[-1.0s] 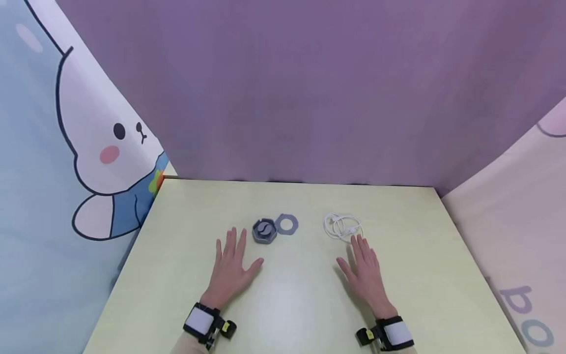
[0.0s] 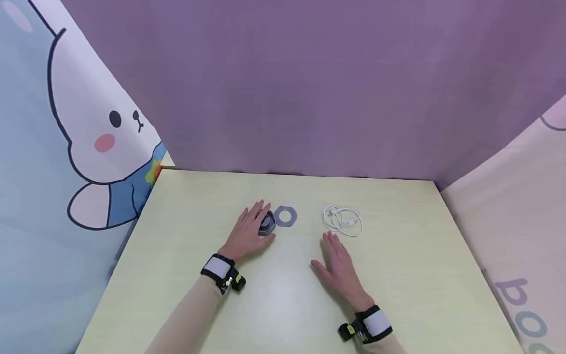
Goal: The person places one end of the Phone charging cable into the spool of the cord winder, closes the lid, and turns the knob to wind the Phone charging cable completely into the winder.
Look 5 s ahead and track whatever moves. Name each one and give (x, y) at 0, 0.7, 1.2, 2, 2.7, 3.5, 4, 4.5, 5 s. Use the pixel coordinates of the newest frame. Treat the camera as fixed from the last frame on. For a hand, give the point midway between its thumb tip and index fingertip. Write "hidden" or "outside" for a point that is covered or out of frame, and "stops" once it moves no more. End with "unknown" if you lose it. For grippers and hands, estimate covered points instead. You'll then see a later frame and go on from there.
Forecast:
gray hexagonal cord winder: (266, 223) (272, 231) (286, 241) (291, 246) stops
left hand: (270, 220) (276, 228) (285, 240) (287, 248) stops
right hand: (318, 249) (304, 250) (294, 246) (288, 244) stops

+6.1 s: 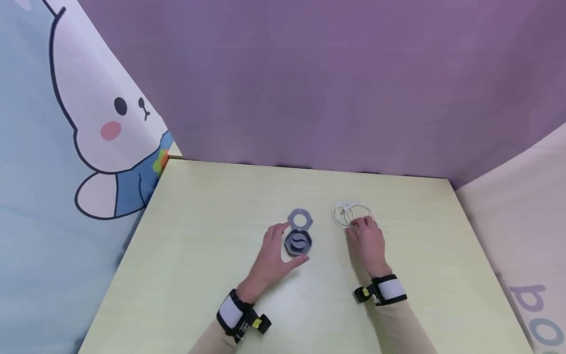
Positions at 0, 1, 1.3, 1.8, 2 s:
white phone charging cable: (351, 213) (348, 216) (349, 220) (336, 229) (317, 228)
left hand: (296, 240) (309, 247) (307, 236) (332, 192) (341, 193)
right hand: (349, 228) (367, 215) (378, 204) (363, 190) (354, 189)

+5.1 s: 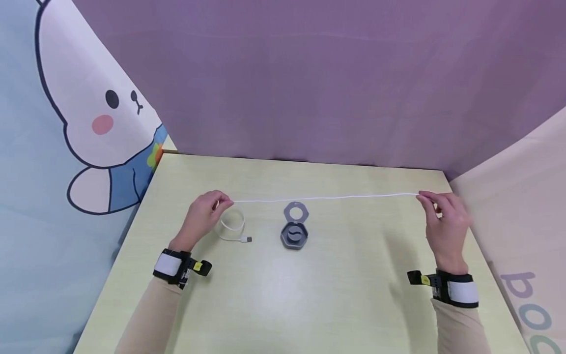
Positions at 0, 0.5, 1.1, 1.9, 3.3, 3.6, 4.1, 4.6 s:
white phone charging cable: (311, 199) (292, 209) (268, 232) (246, 222) stops
left hand: (229, 204) (227, 210) (241, 208) (289, 218) (281, 233) (280, 236) (284, 236) (288, 236)
right hand: (420, 195) (386, 205) (328, 214) (284, 232) (304, 229) (304, 234) (301, 238) (299, 238)

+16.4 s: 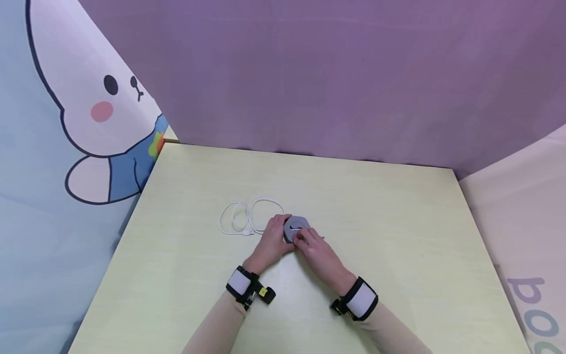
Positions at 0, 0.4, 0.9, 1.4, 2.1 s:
right hand: (294, 244) (295, 244) (295, 236) (296, 231) (300, 223)

